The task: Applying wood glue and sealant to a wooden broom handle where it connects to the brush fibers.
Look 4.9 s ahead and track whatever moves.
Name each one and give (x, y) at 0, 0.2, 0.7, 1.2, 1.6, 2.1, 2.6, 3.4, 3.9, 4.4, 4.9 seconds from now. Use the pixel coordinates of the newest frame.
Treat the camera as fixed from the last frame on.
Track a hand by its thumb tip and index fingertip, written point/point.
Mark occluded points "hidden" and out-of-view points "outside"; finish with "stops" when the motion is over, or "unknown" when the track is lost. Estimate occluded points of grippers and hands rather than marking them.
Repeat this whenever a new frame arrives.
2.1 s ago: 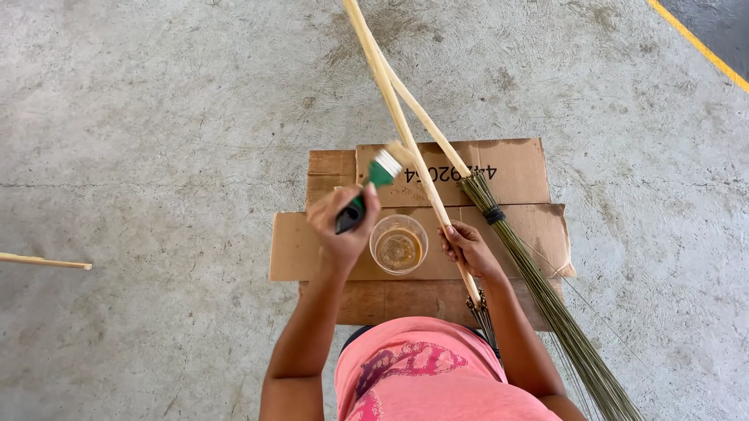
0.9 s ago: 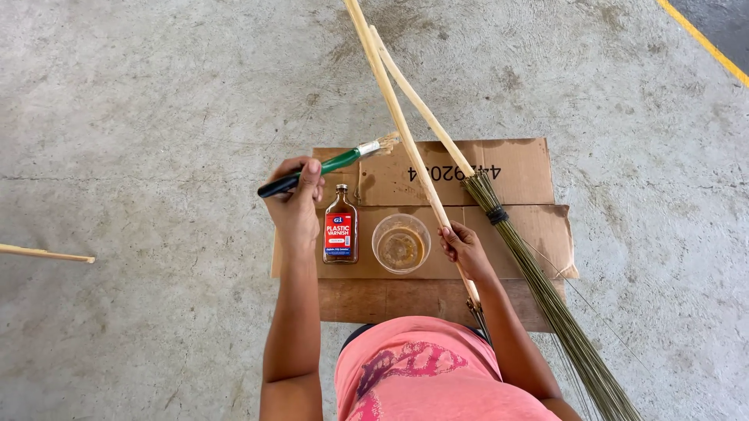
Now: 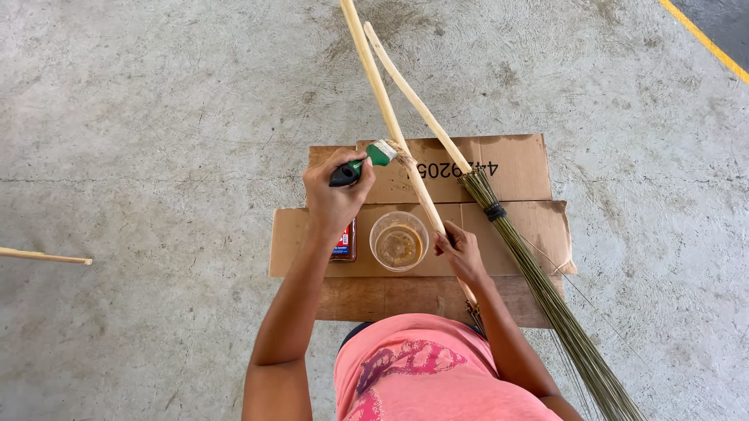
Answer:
green and black paintbrush: (370, 160) (370, 158) (345, 139) (396, 173) (383, 170) (380, 161) (387, 176) (376, 179) (391, 203) (372, 184) (390, 209)
left hand: (370, 162)/(365, 157) (371, 160)/(365, 156) (348, 155)/(341, 147) (401, 180)/(398, 172) (384, 184)/(382, 179) (389, 176)/(384, 166) (395, 191)/(388, 183) (383, 190)/(378, 182) (392, 214)/(388, 207) (376, 200)/(372, 191) (384, 225)/(383, 215)

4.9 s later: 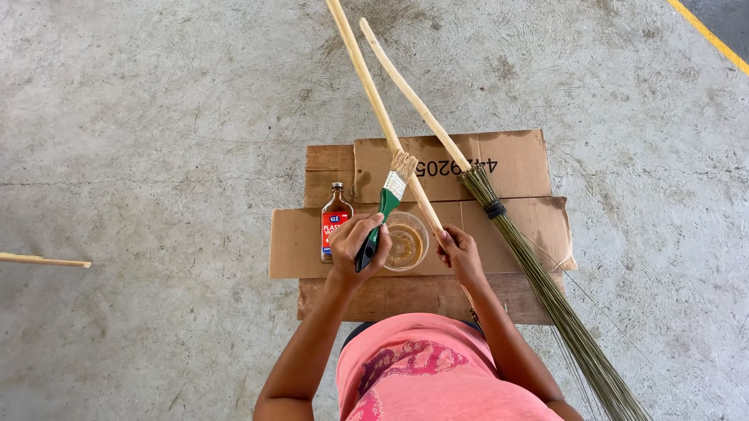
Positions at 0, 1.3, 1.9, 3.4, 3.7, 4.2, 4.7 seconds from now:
green and black paintbrush: (386, 208) (399, 219) (395, 211) (396, 241) (402, 235) (410, 238) (403, 236)
stick broom with wooden handle: (412, 178) (423, 174) (424, 174) (436, 170) (422, 172) (408, 177) (411, 176)
left hand: (381, 224)/(379, 214) (398, 237)/(396, 228) (400, 220)/(391, 212) (404, 241)/(400, 238) (409, 235)/(402, 230) (420, 241)/(415, 235) (407, 232)/(408, 232)
right hand: (441, 230)/(432, 234) (453, 220)/(440, 231) (452, 210)/(438, 222) (458, 213)/(448, 222) (431, 260)/(434, 224) (415, 267)/(438, 218) (429, 250)/(437, 224)

